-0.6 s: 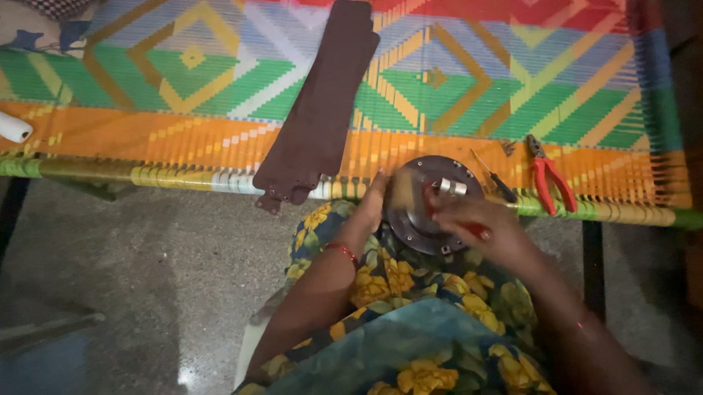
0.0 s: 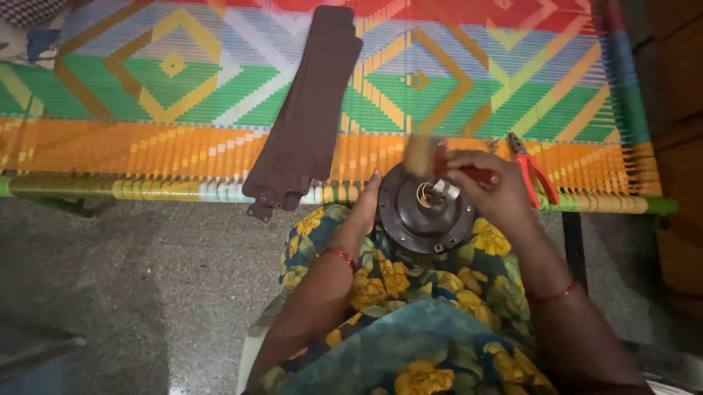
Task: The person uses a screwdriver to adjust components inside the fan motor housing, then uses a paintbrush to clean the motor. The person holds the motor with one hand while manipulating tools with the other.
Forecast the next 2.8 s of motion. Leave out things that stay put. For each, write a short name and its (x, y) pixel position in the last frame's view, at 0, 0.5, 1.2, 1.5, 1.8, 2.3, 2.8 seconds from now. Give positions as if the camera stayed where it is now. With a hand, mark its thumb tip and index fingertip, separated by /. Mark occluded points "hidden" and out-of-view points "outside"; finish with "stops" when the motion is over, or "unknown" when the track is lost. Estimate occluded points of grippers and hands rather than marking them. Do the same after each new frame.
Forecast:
red-handled paintbrush: (445, 163) (483, 167) (479, 174) (463, 180) (439, 187) (468, 170) (439, 222)
right hand: (450, 176)/(452, 166) (495, 187)/(492, 180) (500, 197)/(494, 190) (483, 201)/(478, 195) (456, 209)/(452, 202) (469, 192)/(466, 189) (454, 240)/(446, 229)

